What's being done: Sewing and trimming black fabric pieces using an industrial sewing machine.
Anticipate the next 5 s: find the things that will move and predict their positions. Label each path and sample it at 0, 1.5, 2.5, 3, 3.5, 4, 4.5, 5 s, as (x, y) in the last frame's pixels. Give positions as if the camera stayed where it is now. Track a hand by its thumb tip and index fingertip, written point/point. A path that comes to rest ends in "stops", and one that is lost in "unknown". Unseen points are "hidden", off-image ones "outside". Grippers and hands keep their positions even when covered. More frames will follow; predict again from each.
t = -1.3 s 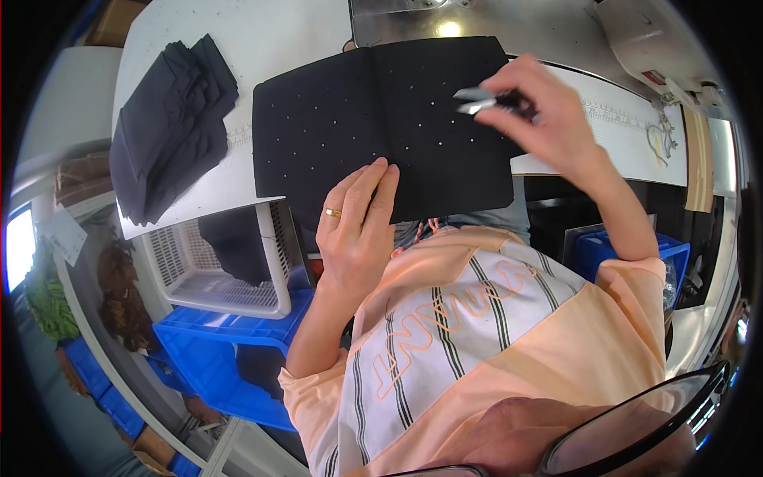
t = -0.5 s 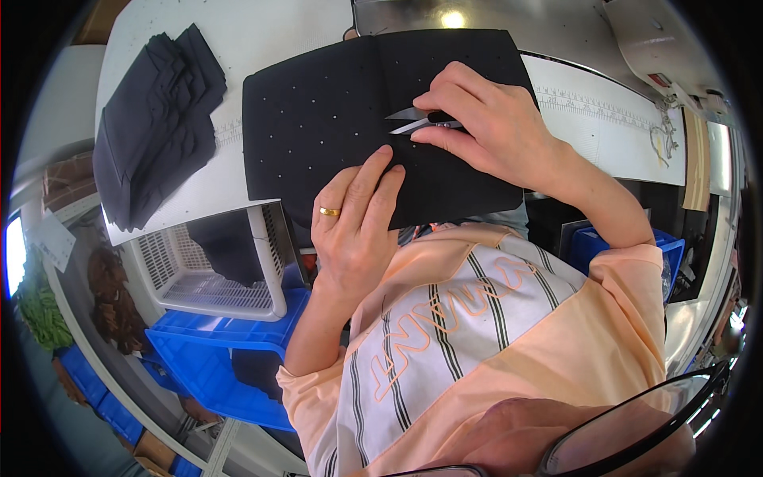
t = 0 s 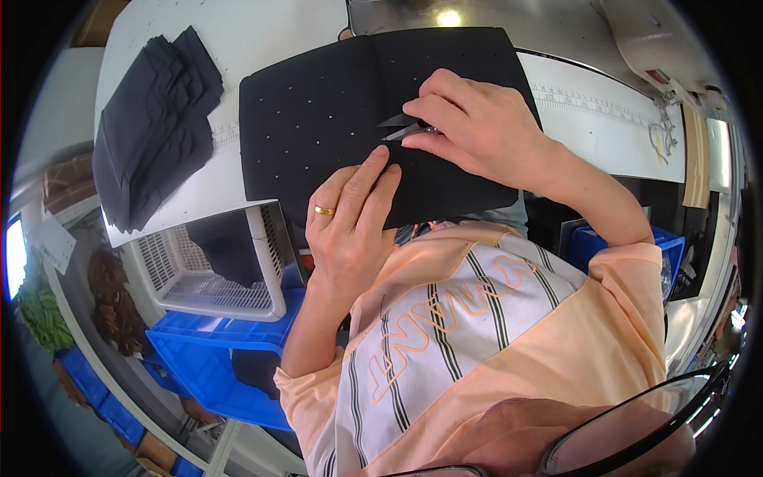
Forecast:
metal thread snips with black handles: (420, 126) (415, 130) (572, 45) (570, 44) (576, 38) (572, 27) (579, 45) (561, 54)
black studded fabric panel: (380, 122) (380, 122) (383, 121) (383, 121) (344, 57) (268, 366) (268, 366) hidden
left hand: (370, 208)/(391, 168) (373, 143)/(377, 137) (426, 216)/(441, 193) (409, 211)/(434, 197) (279, 169)/(281, 163) (283, 381)/(268, 367) (154, 210)/(150, 206) (136, 164)/(135, 147)
right hand: (413, 142)/(419, 113) (414, 141)/(429, 120) (550, 40)/(557, 31) (552, 40)/(556, 31) (555, 33)/(558, 23) (553, 22)/(552, 11) (558, 35)/(561, 27) (542, 49)/(553, 41)

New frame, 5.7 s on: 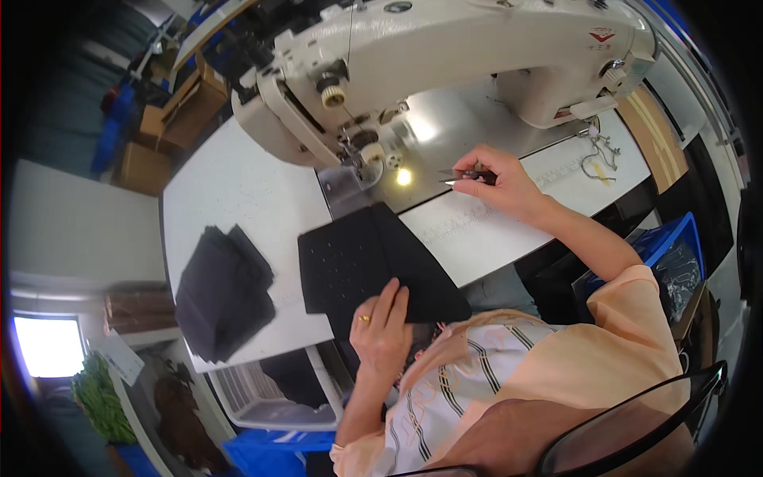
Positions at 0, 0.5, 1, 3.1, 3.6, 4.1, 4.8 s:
metal thread snips with black handles: (472, 176) (491, 148) (462, 192) hidden hidden hidden (492, 116)
black studded fabric panel: (379, 270) (413, 271) (385, 279) (369, 179) (369, 180) (368, 179) (365, 171)
left hand: (394, 320)/(402, 292) (362, 294)/(358, 268) (370, 332)/(382, 301) (365, 218)/(369, 190) (363, 220)/(368, 189) (370, 220)/(369, 188) (361, 213)/(365, 183)
right hand: (457, 189)/(460, 172) (466, 162)/(469, 145) (444, 198)/(416, 185) unknown

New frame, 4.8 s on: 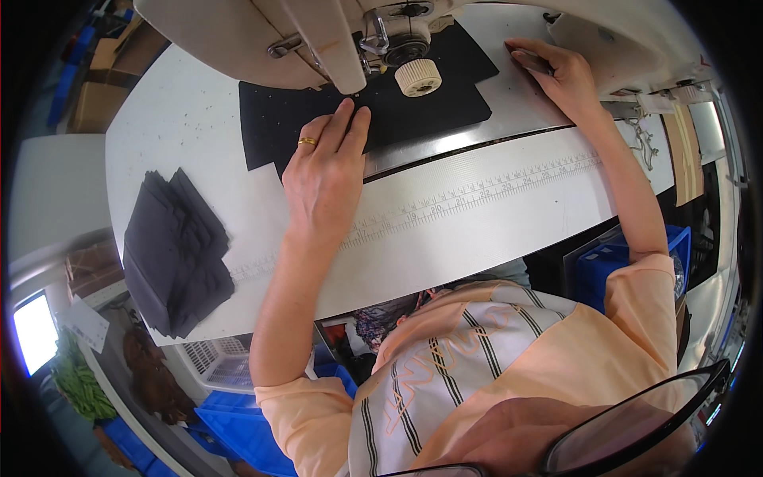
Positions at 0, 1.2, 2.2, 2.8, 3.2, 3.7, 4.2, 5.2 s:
metal thread snips with black handles: (534, 62) (525, 131) (386, 240) (499, 138) (531, 105) (529, 105) (489, 97) (488, 124)
black studded fabric panel: (360, 95) (368, 233) (363, 235) (363, 235) (363, 235) (185, 353) (312, 426) hidden
left hand: (349, 151)/(361, 112) (342, 242)/(338, 227) (353, 262)/(361, 239) (320, 354)/(317, 347) (387, 341)/(383, 330) (201, 418)/(187, 408) (337, 431)/(321, 421) (160, 278)/(161, 268)
right hand: (531, 64)/(511, 40) (499, 138)/(488, 103) (391, 251)/(398, 231) (476, 146)/(485, 128) (506, 108)/(513, 90) (506, 108)/(506, 93) (471, 102)/(464, 89) (467, 135)/(468, 118)

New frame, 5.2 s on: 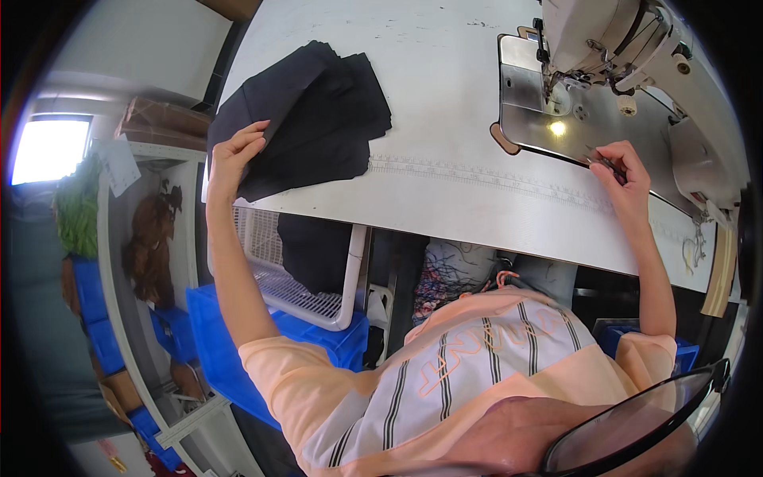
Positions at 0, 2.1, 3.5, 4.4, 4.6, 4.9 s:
metal thread snips with black handles: (610, 167) hidden (737, 222) hidden hidden hidden
black studded fabric panel: (277, 110) (548, 106) (550, 100) stops
left hand: (259, 137)/(264, 131) (509, 132)/(542, 117) (513, 133)/(539, 116) (509, 139)/(539, 115) unknown

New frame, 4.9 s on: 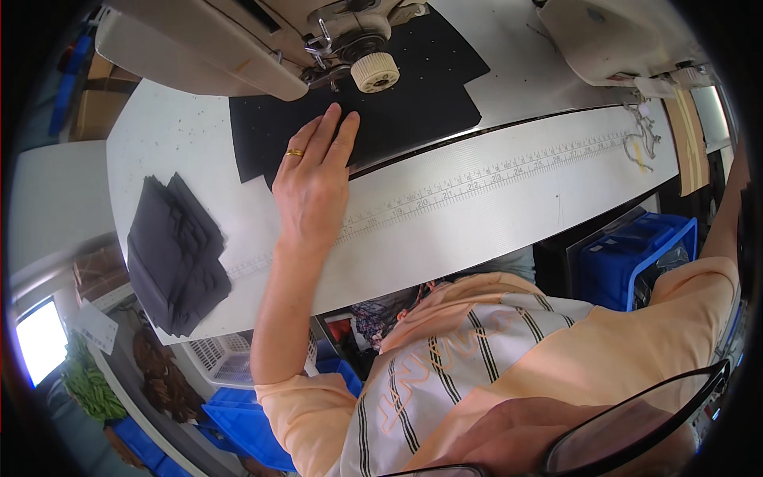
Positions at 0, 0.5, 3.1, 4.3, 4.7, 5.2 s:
metal thread snips with black handles: hidden (556, 143) hidden (410, 93) (507, 67) (499, 33)
left hand: (333, 157)/(351, 113) (333, 168)/(356, 128) (334, 164)/(356, 118) (344, 155)/(354, 115) stops

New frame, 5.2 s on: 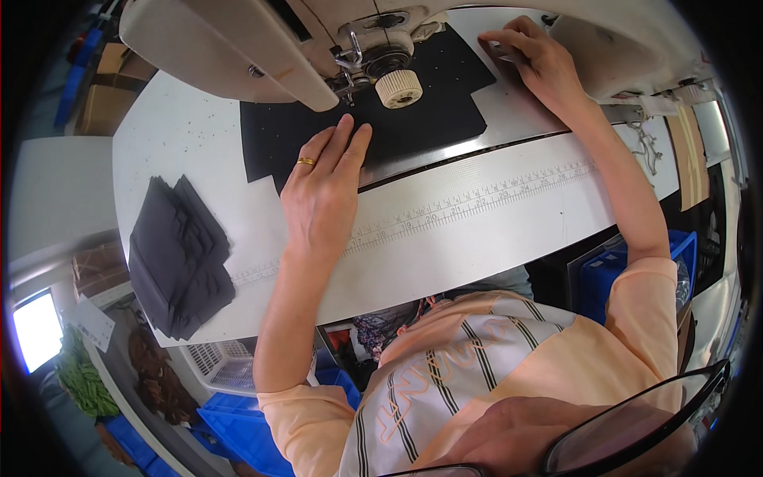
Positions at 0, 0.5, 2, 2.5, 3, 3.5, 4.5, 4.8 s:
metal thread snips with black handles: (508, 51) (511, 47) (485, 222) (397, 231) (394, 231) (440, 196) stops
black studded fabric panel: (359, 105) (358, 102) (365, 247) stops
left hand: (346, 164)/(363, 126) (345, 163)/(363, 124) (361, 247)/(355, 242) (354, 241)/(351, 238) (357, 241)/(355, 237) (346, 310)/(347, 299) (347, 260)/(350, 256) (349, 270)/(357, 258)
right hand: (518, 50)/(486, 34) (524, 52)/(490, 32) (469, 228)/(477, 194) (393, 245)/(402, 222) (390, 243)/(399, 222) (425, 212)/(441, 190) stops

